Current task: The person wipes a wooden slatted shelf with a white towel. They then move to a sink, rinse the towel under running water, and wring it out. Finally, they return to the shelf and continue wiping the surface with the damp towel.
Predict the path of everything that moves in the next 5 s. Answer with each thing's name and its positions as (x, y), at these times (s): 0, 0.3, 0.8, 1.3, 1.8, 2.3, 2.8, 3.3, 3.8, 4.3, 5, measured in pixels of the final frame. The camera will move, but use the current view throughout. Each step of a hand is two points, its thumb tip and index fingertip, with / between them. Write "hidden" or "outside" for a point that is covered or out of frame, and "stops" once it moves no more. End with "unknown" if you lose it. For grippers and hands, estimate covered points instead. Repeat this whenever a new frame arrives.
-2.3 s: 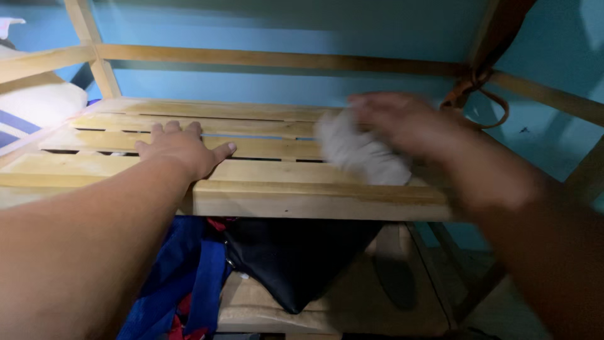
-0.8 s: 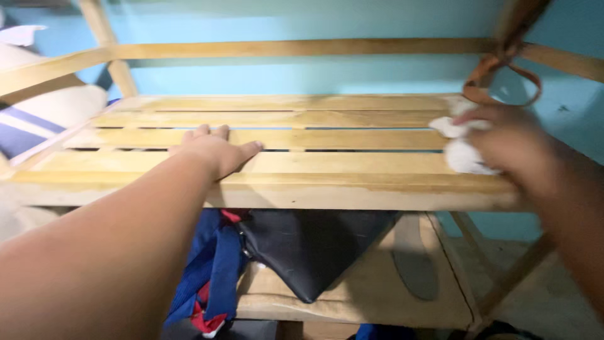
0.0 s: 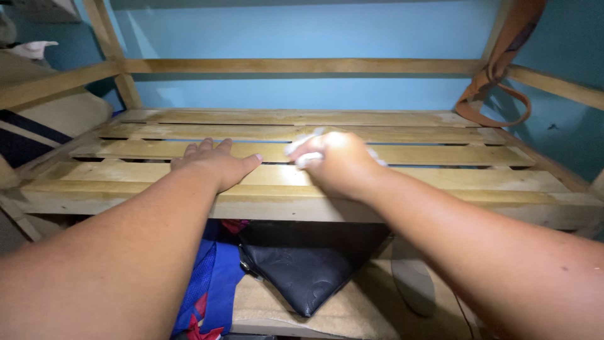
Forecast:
white towel: (311, 151) (370, 129) (403, 138) (271, 152) (284, 144) (466, 147) (437, 148) (453, 147) (491, 145) (457, 107) (372, 115)
left hand: (260, 158)/(227, 138) (259, 158)/(226, 137) (256, 158)/(225, 140) (252, 157)/(229, 147) (252, 158)/(229, 150) (253, 157)/(228, 140) (248, 157)/(225, 139) stops
right hand: (306, 166)/(297, 160) (375, 103)/(368, 98) (406, 154)/(395, 139) (289, 175)/(266, 155) (285, 164)/(289, 148) (473, 154)/(478, 133) (460, 165)/(447, 149) (459, 166)/(460, 142) (509, 168)/(507, 144) (463, 114)/(466, 102) (395, 125)/(388, 114)

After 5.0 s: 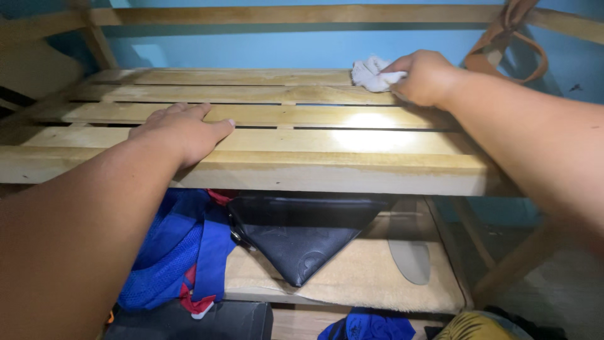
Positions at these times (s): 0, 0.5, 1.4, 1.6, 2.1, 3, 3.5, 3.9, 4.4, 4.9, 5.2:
white towel: (375, 76) (442, 102) (291, 141) (389, 158) (256, 149) (115, 191) (231, 155) (551, 107) (292, 104) (423, 99) (314, 122)
left hand: (231, 122)/(204, 98) (229, 124)/(200, 100) (225, 124)/(201, 101) (227, 126)/(206, 104) (151, 104)/(123, 75) outside (160, 111)/(154, 88) (228, 130)/(202, 107) (221, 134)/(200, 109) (229, 136)/(205, 110) (225, 138)/(201, 114)
right hand: (399, 87)/(392, 74) (456, 93)/(462, 91) (305, 195)/(275, 142) (412, 211)/(393, 161) (261, 187)/(238, 139) (84, 168)/(28, 137) (245, 173)/(218, 148) (536, 95)/(529, 70) (298, 122)/(281, 111) (443, 118)/(424, 107) (349, 137)/(321, 131)

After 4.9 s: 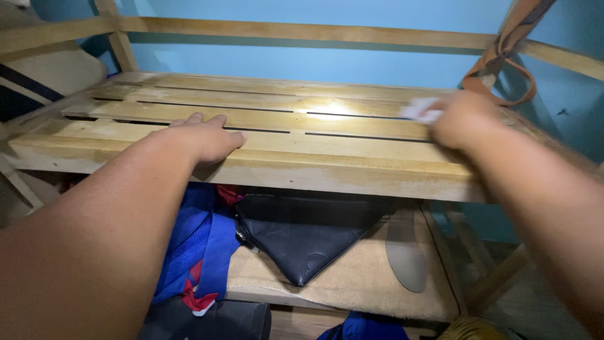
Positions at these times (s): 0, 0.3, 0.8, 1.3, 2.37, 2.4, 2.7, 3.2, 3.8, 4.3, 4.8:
white towel: (422, 110) (323, 125) (368, 124) (378, 129) outside outside hidden hidden hidden hidden hidden
left hand: (242, 135)/(220, 111) (239, 137)/(215, 114) (329, 140)/(307, 118) (332, 157)/(310, 131) unknown
right hand: (440, 128)/(423, 118) (355, 140)/(329, 134) (373, 129)/(367, 124) (383, 150)/(372, 140) outside outside unknown

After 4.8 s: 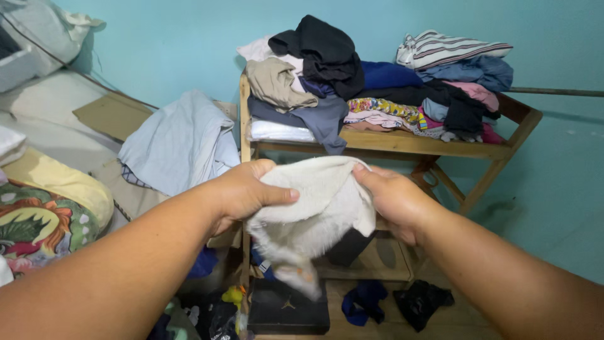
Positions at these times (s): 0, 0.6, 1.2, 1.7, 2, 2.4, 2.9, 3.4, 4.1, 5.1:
white towel: (310, 210) (362, 189) (320, 253) (359, 211) (374, 233) (361, 250) (411, 275) (375, 311) outside hidden
left hand: (300, 190)/(305, 178) (295, 156)/(312, 171) (274, 189)/(278, 185) (290, 200)/(289, 188) (298, 164)/(294, 170) (384, 157)/(385, 181) (437, 232)/(425, 226) (380, 244)/(369, 243) outside unknown
right hand: (358, 171)/(341, 177) (471, 99)/(416, 116) (414, 185)/(401, 187) (447, 169)/(438, 166) (458, 167)/(454, 167) (386, 203)/(396, 184) (447, 202)/(441, 180) (390, 228)/(369, 205) outside unknown

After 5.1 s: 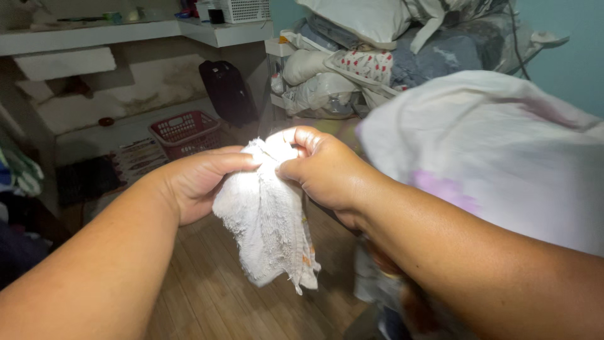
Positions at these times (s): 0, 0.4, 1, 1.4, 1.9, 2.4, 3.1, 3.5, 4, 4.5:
white towel: (266, 212) (188, 165) (107, 91) (85, 61) (62, 43) (38, 12) (56, 14) (70, 25) (67, 30) (61, 30)
left hand: (258, 161)/(276, 160) (168, 126)/(182, 139) (97, 67)/(107, 75) (72, 44)/(78, 48) (50, 23)/(57, 29) outside (39, 3)/(44, 6) (35, 7)/(26, 8) outside (40, 14)/(33, 12)
right hand: (277, 173)/(266, 148) (194, 119)/(189, 109) (109, 63)/(103, 60) (86, 38)/(81, 34) (61, 24)/(57, 21) outside/(37, 3) (52, 2)/(53, 8) (65, 19)/(66, 17) (63, 23)/(64, 21) (58, 21)/(59, 22)

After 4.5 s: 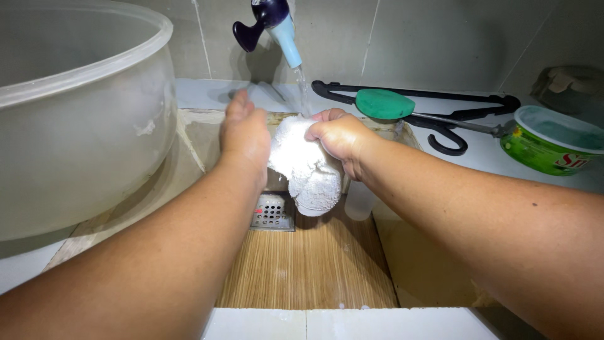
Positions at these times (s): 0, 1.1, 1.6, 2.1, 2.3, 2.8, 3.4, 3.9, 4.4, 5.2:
white towel: (304, 165) (315, 153) (320, 138) (308, 128) (312, 127) (322, 129) (304, 157) (301, 172) (313, 151) (312, 181)
left hand: (262, 114)/(245, 92) (330, 123)/(326, 128) (331, 115)/(330, 119) (320, 85)/(325, 92) (331, 80)/(339, 81) (319, 89)/(324, 103) (295, 128)/(301, 115) (304, 109)/(302, 84) (315, 139)/(317, 144) (311, 107)/(318, 122)
right hand: (307, 137)/(308, 126) (341, 103)/(337, 107) (333, 104)/(301, 120) (305, 104)/(290, 117) (293, 131)/(281, 141) (298, 150)/(299, 138) (314, 108)/(310, 112) (315, 117)/(312, 122) (342, 49)/(328, 57) (307, 89)/(307, 101)

